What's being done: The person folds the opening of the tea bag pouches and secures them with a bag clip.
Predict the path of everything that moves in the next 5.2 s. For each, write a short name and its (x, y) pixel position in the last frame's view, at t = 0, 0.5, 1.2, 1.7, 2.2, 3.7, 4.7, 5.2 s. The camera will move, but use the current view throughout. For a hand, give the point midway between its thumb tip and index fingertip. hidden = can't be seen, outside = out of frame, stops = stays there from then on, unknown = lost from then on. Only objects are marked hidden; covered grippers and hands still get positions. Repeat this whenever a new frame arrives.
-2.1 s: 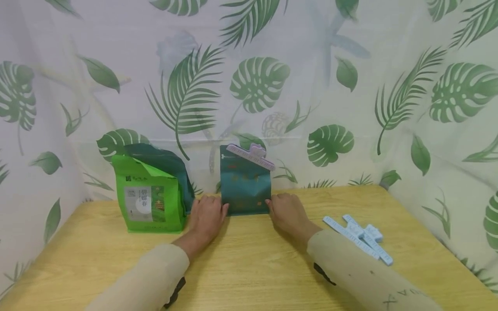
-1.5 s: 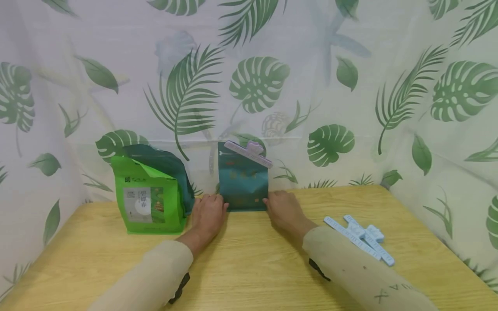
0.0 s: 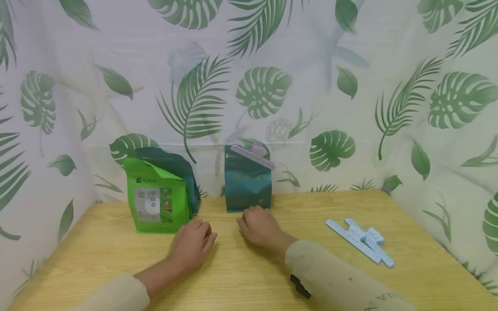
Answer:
bright green tea pouch: (158, 198) (158, 198) (158, 198) (158, 198) (158, 198) (178, 201) (203, 202) (214, 203)
left hand: (223, 229) (200, 231) (172, 227) (151, 220) (157, 219) (174, 220) (196, 221) (206, 221)
right hand: (251, 217) (238, 220) (220, 223) (207, 220) (201, 220) (220, 224) (241, 225) (250, 225)

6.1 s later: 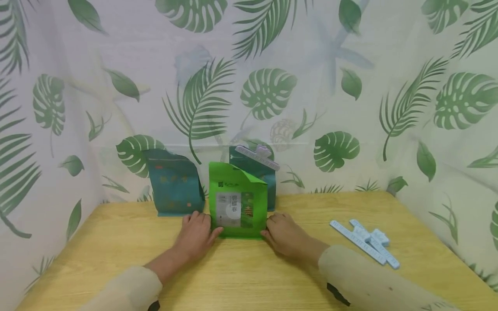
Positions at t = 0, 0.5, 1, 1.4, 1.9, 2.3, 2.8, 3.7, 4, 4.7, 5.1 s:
bright green tea pouch: (238, 202) (250, 204) (254, 209) (256, 217) stops
left hand: (226, 221) (236, 222) (239, 228) (239, 237) (239, 238) (239, 240) (239, 239) (239, 192) (247, 175) (266, 181) (265, 183)
right hand: (272, 226) (283, 228) (287, 233) (289, 241) (287, 243) (288, 243) (288, 241) (297, 199) (290, 188) (283, 194) (282, 196)

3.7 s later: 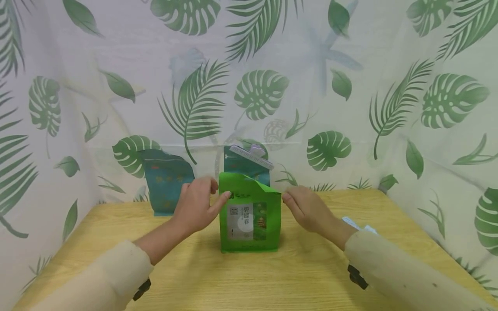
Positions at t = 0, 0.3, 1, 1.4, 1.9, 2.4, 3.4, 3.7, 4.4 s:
light blue bag clip: (350, 236) (350, 236) (350, 236) (350, 236) (350, 236) (350, 236) (350, 237) (350, 237) (339, 226)
left hand: (233, 191) (241, 174) (259, 180) (259, 182) (260, 184) stops
right hand: (290, 197) (283, 187) (276, 192) (275, 194) (277, 193) (304, 185) unknown

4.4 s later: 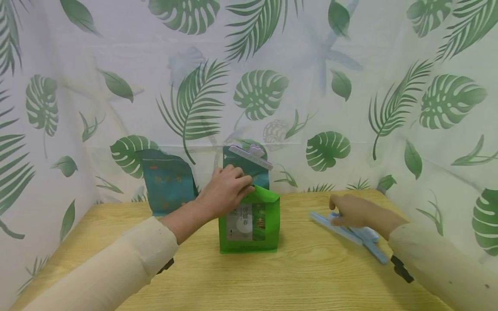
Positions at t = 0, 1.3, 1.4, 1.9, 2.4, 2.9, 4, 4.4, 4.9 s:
light blue bag clip: (338, 226) (312, 202) (310, 201) (307, 198) (304, 198) (300, 200) (292, 199) (287, 198) (280, 196)
right hand: (331, 213) (314, 191) (314, 191) (314, 191) (311, 192) (308, 194) (302, 193) (298, 193) (291, 190)

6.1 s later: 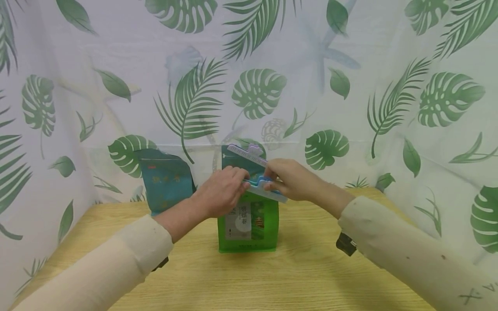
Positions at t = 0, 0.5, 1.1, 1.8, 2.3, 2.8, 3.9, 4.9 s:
bright green tea pouch: (248, 215) (248, 214) (248, 214) (248, 214) (248, 214) (248, 214) (250, 205) (248, 192)
light blue bag clip: (261, 188) (260, 187) (260, 186) (259, 186) (259, 186) (259, 186) (260, 178) (257, 168)
left hand: (256, 180) (252, 180) (239, 182) (228, 194) (229, 211) (232, 224) (234, 226) (232, 213)
right hand: (272, 183) (270, 180) (275, 182) (283, 199) (284, 209) (282, 224) (282, 223) (279, 214)

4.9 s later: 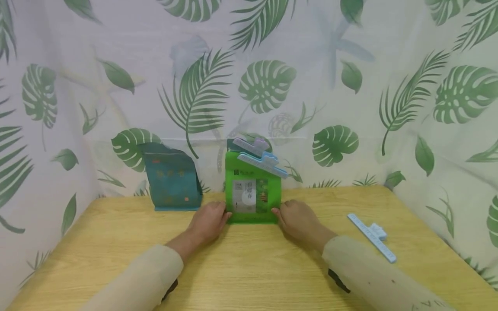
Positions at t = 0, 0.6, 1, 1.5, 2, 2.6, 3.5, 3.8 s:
left hand: (237, 210) (234, 214) (229, 215) (228, 216) (214, 215) (199, 212) (171, 204) (171, 205)
right hand: (285, 211) (284, 214) (279, 215) (275, 216) (261, 218) (243, 222) (222, 223) (223, 224)

